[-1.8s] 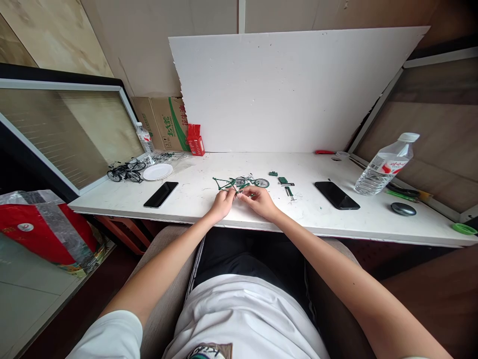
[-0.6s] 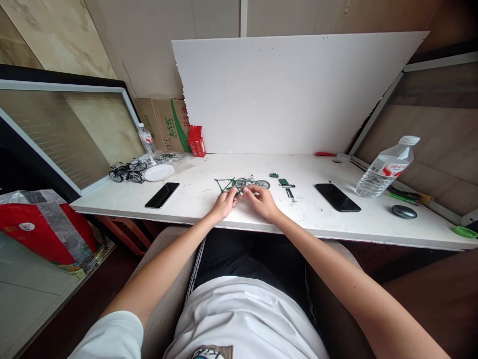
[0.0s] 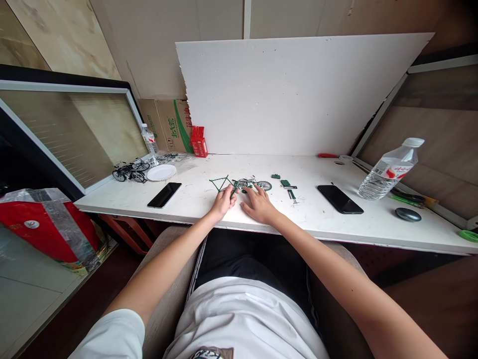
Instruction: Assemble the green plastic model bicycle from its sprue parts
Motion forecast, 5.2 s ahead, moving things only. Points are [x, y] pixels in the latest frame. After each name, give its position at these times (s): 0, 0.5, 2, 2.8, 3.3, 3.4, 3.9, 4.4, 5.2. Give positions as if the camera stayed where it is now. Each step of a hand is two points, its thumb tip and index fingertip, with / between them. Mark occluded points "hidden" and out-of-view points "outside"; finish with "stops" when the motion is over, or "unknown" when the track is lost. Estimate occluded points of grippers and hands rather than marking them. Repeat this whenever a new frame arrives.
right hand: [243, 204]/[242, 189] [244, 202]/[242, 194] [244, 200]/[242, 199] [244, 201]/[243, 196] [254, 203]/[247, 188] [253, 202]/[248, 188] [251, 200]/[248, 189] [255, 198]/[252, 189] [265, 198]/[261, 198]

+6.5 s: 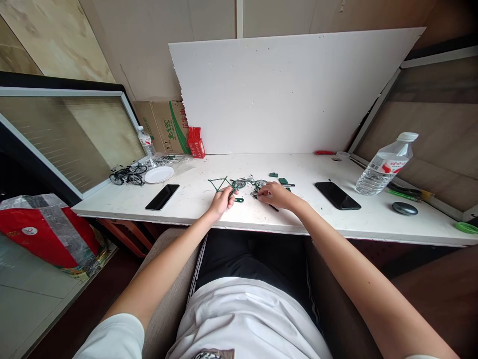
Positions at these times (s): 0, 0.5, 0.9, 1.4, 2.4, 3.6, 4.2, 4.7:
green model bicycle frame: [217, 183] [217, 183] [217, 183] [217, 183] [217, 183] [217, 181] [214, 190] [207, 196]
left hand: [232, 185]/[234, 194] [233, 186]/[235, 194] [233, 186]/[235, 195] [234, 187]/[235, 195] [235, 187]/[236, 195] [223, 186]/[217, 192] [213, 191]/[208, 195] [241, 196]/[237, 179]
right hand: [260, 197]/[259, 198] [269, 190]/[266, 191] [267, 190]/[258, 183] [257, 194]/[253, 190] [259, 193]/[256, 190] [248, 177]/[248, 180] [252, 171]/[249, 178] [244, 181]/[242, 190]

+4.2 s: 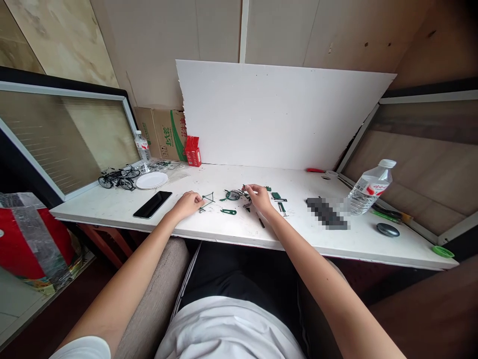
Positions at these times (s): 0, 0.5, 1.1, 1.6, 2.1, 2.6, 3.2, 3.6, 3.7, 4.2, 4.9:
green model bicycle frame: [207, 200] [199, 206] stops
small clear plastic parts bag: hidden [233, 199] [222, 207] [222, 208] [223, 208] [223, 208] [223, 208] [223, 208] [223, 208] [222, 206] [230, 206]
left hand: [206, 201]/[201, 204] [234, 208]/[231, 191] [232, 211]/[229, 205] stops
right hand: [246, 184]/[243, 191] [238, 194]/[235, 202] [247, 201]/[246, 200] [258, 200]/[252, 195] [257, 200]/[250, 195] [256, 201]/[252, 200] [251, 200]/[249, 200] [252, 199]/[251, 202] [251, 199]/[251, 202] [256, 194]/[252, 195] [236, 196]/[239, 202]

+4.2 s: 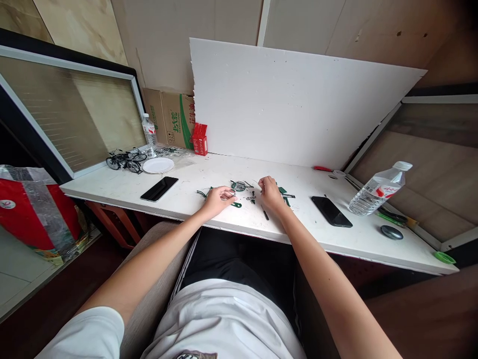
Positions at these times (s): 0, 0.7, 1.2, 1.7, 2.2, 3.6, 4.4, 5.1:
small clear plastic parts bag: [229, 195] [237, 196] stops
right hand: [263, 187]/[258, 188] [245, 187]/[246, 193] [241, 192]/[241, 194] [240, 196]/[238, 195] [239, 195]/[238, 195] [240, 194]/[241, 192] [239, 194]/[239, 193] [242, 192]/[245, 193]

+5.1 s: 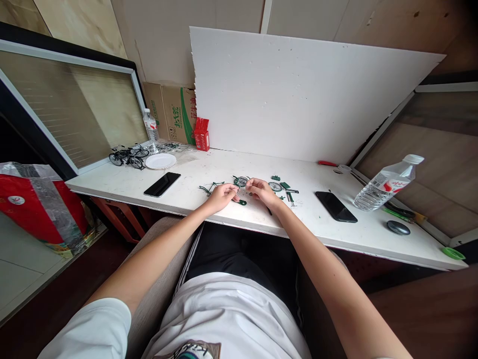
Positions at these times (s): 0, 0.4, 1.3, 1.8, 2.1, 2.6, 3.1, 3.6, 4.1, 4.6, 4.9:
right hand: [245, 187]/[248, 189] [246, 185]/[247, 187] [248, 181]/[247, 181] [251, 178]/[250, 178] [251, 178]/[251, 181] [251, 178]/[251, 181] [246, 186]/[245, 186] stops

